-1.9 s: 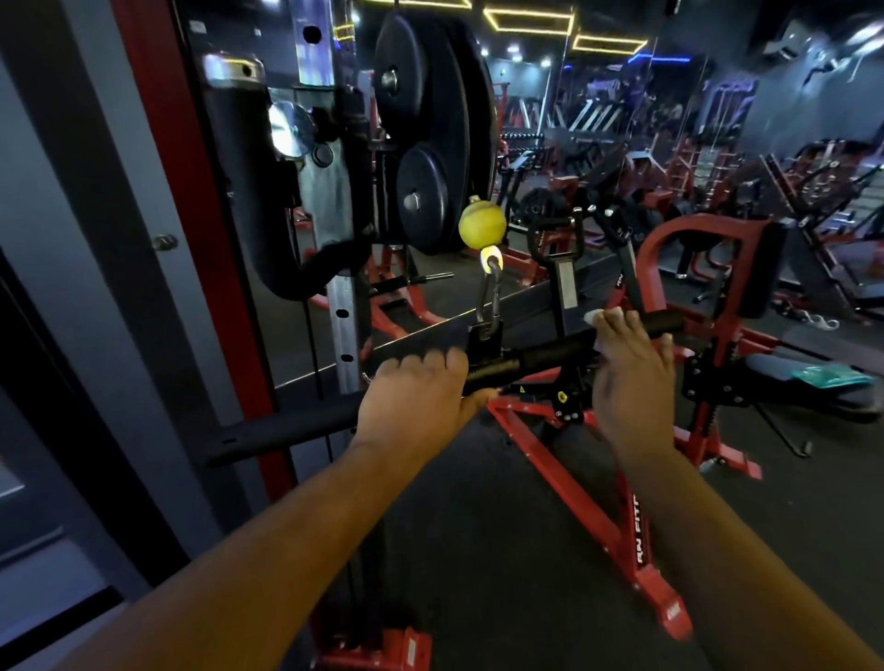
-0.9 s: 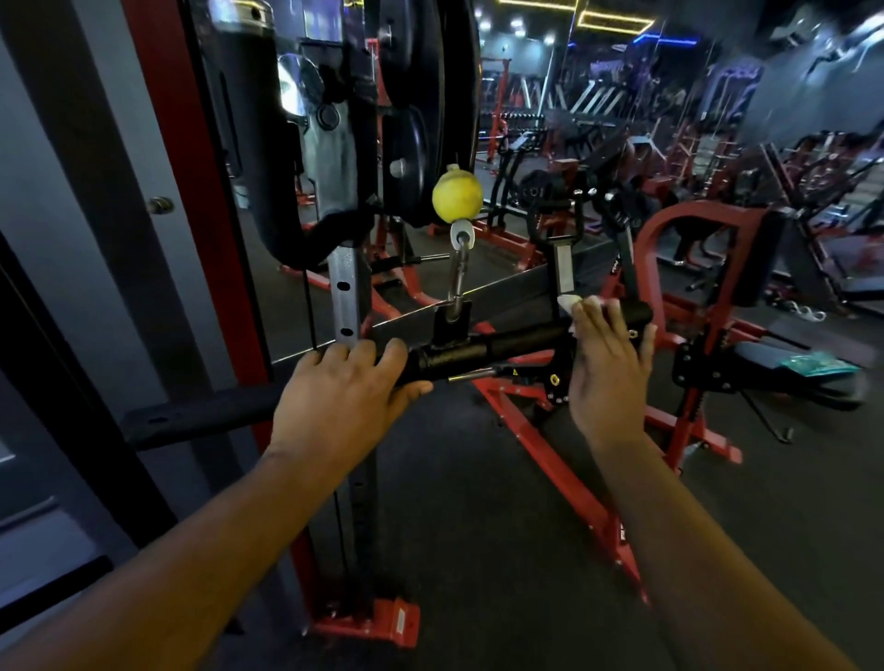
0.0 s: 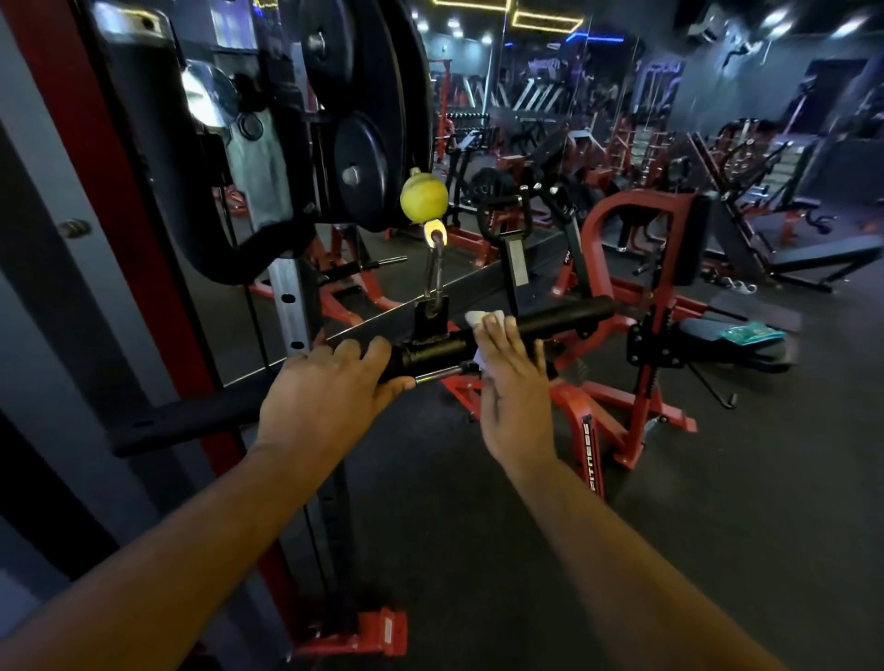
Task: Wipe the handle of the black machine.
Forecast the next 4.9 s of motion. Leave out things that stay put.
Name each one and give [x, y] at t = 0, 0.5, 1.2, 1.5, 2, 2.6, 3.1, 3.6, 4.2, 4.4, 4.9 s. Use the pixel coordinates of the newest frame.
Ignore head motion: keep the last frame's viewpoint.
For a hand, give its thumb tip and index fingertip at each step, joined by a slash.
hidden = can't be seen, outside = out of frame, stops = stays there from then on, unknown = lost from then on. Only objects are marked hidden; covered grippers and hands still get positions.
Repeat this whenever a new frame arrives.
black straight bar cable handle: [425, 354] [435, 353] [442, 343] [445, 346] [446, 340] [460, 336] [459, 339] [453, 329] [449, 339] [444, 341] [438, 346]
white cleaning wipe: [479, 322] [555, 301] [510, 300] [583, 273] [566, 277] [590, 275] [571, 277] [523, 297] [534, 290] [604, 271] [507, 294]
left hand: [406, 380]/[368, 352] [413, 379]/[379, 349] [361, 389]/[343, 346] [333, 414]/[360, 354] [322, 420]/[369, 349] [344, 410]/[387, 344] [345, 416]/[390, 349] [364, 419]/[394, 353] [334, 426]/[383, 359] [332, 422]/[375, 358] [324, 413]/[362, 356]
right hand: [493, 373]/[481, 324] [555, 359]/[558, 309] [511, 355]/[510, 312] [586, 323]/[591, 273] [570, 329]/[575, 278] [594, 323]/[590, 276] [547, 326]/[554, 291] [492, 316]/[508, 293] [497, 317]/[533, 289] [583, 294]/[605, 274] [527, 338]/[520, 291]

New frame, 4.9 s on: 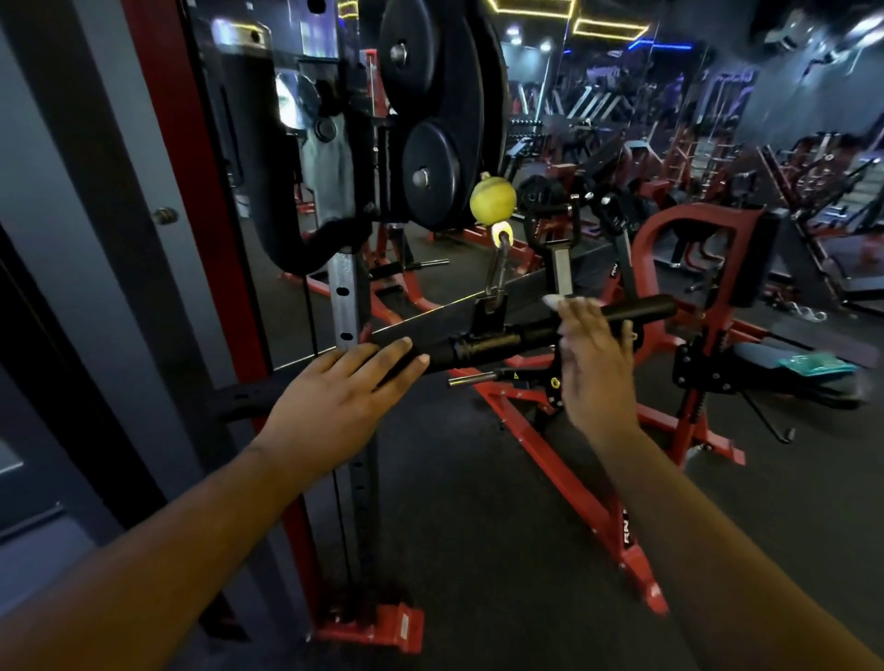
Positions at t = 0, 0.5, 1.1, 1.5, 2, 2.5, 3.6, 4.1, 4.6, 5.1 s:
black straight bar cable handle: [482, 347] [468, 347] [454, 355] [460, 359] [465, 355] [446, 364] [448, 359] [408, 374] [385, 376] [385, 372]
white cleaning wipe: [554, 302] [523, 313] [422, 340] [381, 351] [478, 345] [427, 351] [423, 357] [414, 364] [378, 370] [378, 366]
left hand: [368, 403]/[409, 351] [363, 373]/[338, 329] [313, 395]/[283, 364] [320, 410]/[299, 375] [338, 423]/[310, 394] [347, 424]/[321, 395] [320, 464]/[314, 389] [280, 456]/[286, 382] [256, 453]/[266, 380] [249, 452]/[262, 377]
right hand: [571, 347]/[568, 299] [538, 370]/[537, 317] [448, 394]/[435, 343] [410, 404]/[373, 358] [481, 383]/[490, 338] [404, 418]/[403, 360] [428, 395]/[430, 352] [414, 399]/[418, 359] [380, 403]/[381, 360] [377, 393]/[378, 356]

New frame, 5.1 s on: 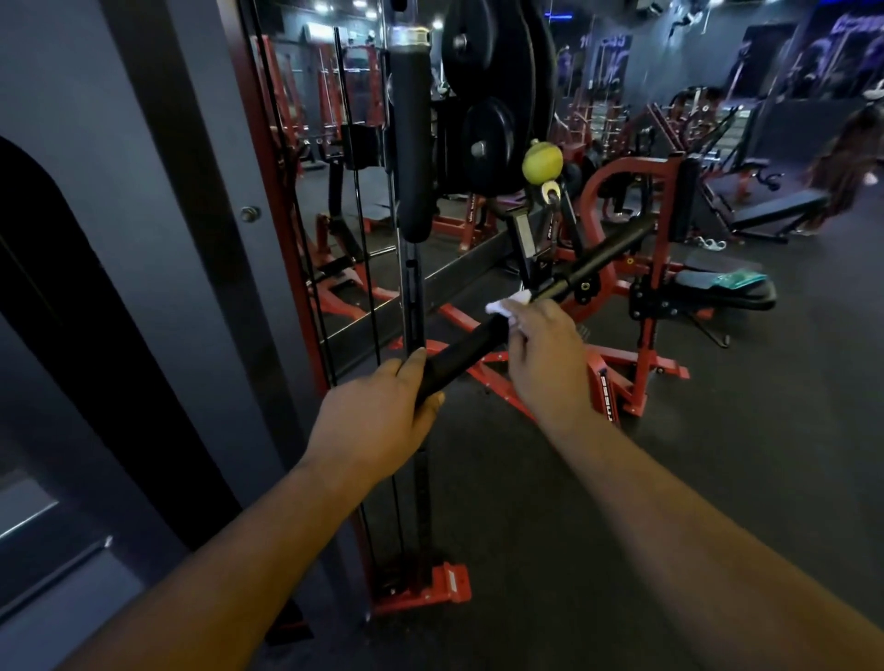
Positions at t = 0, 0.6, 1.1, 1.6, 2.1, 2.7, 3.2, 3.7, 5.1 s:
black straight bar cable handle: [541, 297] [534, 300] [522, 307] [483, 315] [466, 319] [463, 319] [486, 317] [514, 305] [559, 296]
white cleaning wipe: [507, 304] [467, 331] [471, 325] [453, 325] [447, 328] [399, 349] [472, 351] [448, 401] [542, 327]
left hand: [440, 384]/[422, 329] [436, 383]/[418, 333] [408, 401]/[393, 346] [366, 430]/[358, 361] [350, 423]/[343, 357] [344, 420]/[332, 360] [357, 414]/[358, 370] [398, 402]/[393, 351] [466, 394]/[455, 352]
right hand: [513, 325]/[502, 297] [474, 355]/[462, 325] [477, 351]/[470, 318] [459, 347]/[453, 320] [454, 351]/[451, 321] [404, 370]/[390, 345] [480, 359]/[497, 323] [460, 398]/[457, 376] [541, 321]/[530, 319]

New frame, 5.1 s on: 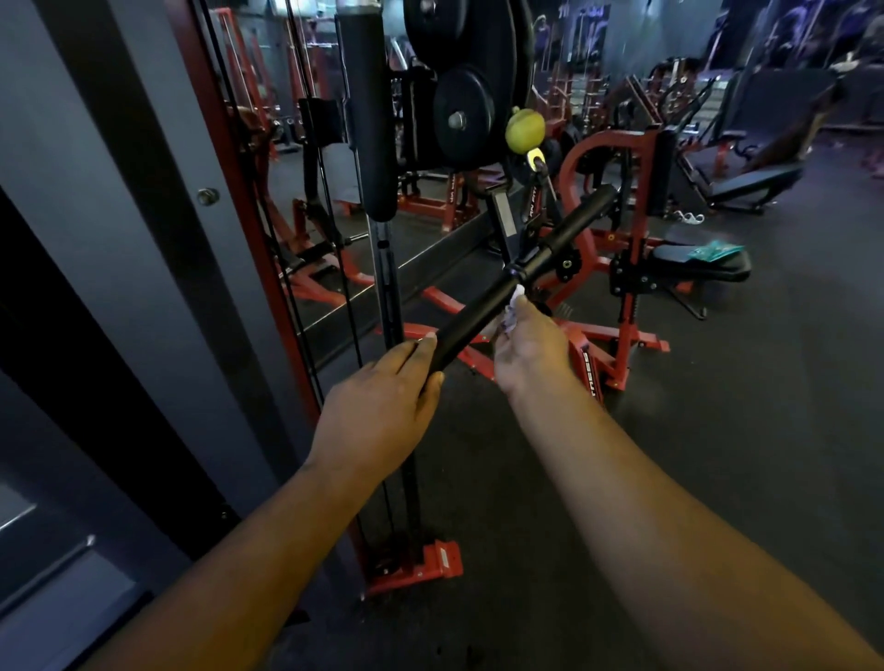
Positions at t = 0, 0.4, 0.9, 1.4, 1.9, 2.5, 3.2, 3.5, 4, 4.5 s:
black straight bar cable handle: [528, 271] [520, 273] [525, 263] [525, 265] [534, 263] [545, 256] [544, 257] [538, 258] stops
white cleaning wipe: [514, 304] [480, 345] [504, 287] [443, 303] [459, 307] [572, 232] [666, 211] [580, 231] [563, 236] [629, 230]
left hand: [437, 374]/[426, 332] [423, 373]/[414, 327] [422, 369]/[414, 323] [416, 367]/[408, 328] [419, 363]/[412, 325] [553, 282]/[521, 224] [545, 272]/[509, 251] [538, 273]/[505, 253] [541, 275]/[511, 251] [534, 274]/[504, 248]
right hand: [513, 298]/[503, 297] [492, 330]/[491, 318] [507, 314]/[513, 268] [472, 331]/[442, 306] [494, 330]/[468, 297] [577, 272]/[557, 241] [664, 243]/[656, 212] [585, 265]/[570, 234] [587, 270]/[560, 235] [647, 261]/[629, 229]

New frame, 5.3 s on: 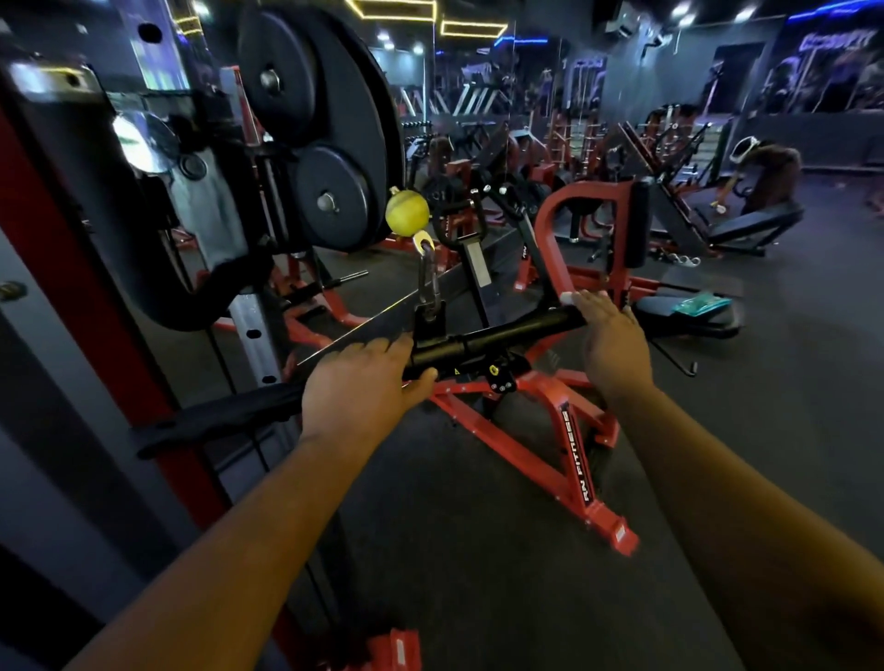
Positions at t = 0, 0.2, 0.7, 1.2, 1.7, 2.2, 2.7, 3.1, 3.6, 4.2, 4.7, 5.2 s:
white cleaning wipe: [569, 297] [542, 304] [540, 295] [588, 294] [583, 315] [569, 302] [516, 315] [454, 319] [560, 290] [553, 304] [546, 319] [510, 337]
right hand: [587, 339]/[572, 296] [557, 345]/[543, 301] [568, 324]/[543, 291] [597, 322]/[589, 293] [566, 336]/[573, 314] [562, 325]/[562, 302] [522, 351]/[525, 316] [478, 360]/[454, 323] [590, 314]/[572, 284] [518, 314]/[503, 309] [563, 347]/[567, 314] [496, 348]/[490, 331]

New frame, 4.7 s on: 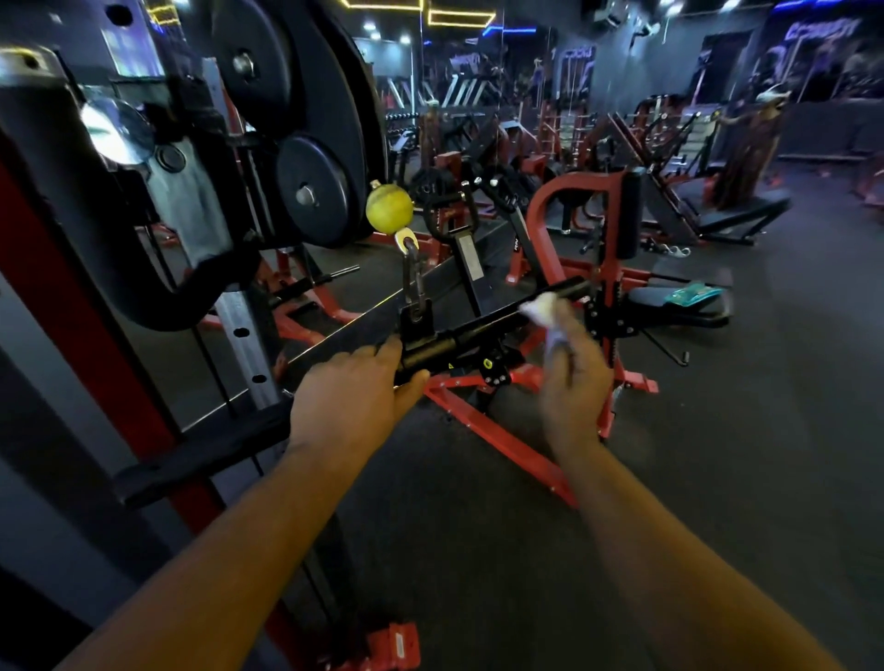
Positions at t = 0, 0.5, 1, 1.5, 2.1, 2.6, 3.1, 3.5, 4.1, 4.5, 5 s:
black straight bar cable handle: [421, 353] [421, 353] [427, 350] [424, 346] [414, 348] [386, 376] [329, 402] [336, 412] [209, 485] [111, 526] [146, 495]
white cleaning wipe: [541, 311] [505, 331] [575, 271] [480, 314] [442, 326] [397, 355] [345, 371] [195, 489] [105, 549] [108, 609] [43, 655]
left hand: [422, 371]/[391, 340] [423, 367]/[392, 338] [430, 365]/[398, 334] [425, 361]/[395, 328] [407, 363]/[382, 332] [273, 457]/[247, 374] [160, 537]/[168, 449] [168, 573]/[125, 464] outside outside outside/[11, 578]
right hand: [558, 339]/[562, 306] [491, 342]/[485, 325] [584, 297]/[583, 278] [505, 343]/[498, 309] [445, 368]/[435, 331] [400, 400]/[396, 354] [353, 430]/[336, 382] [208, 577]/[180, 504] [109, 622]/[91, 548] [128, 649]/[124, 577] outside

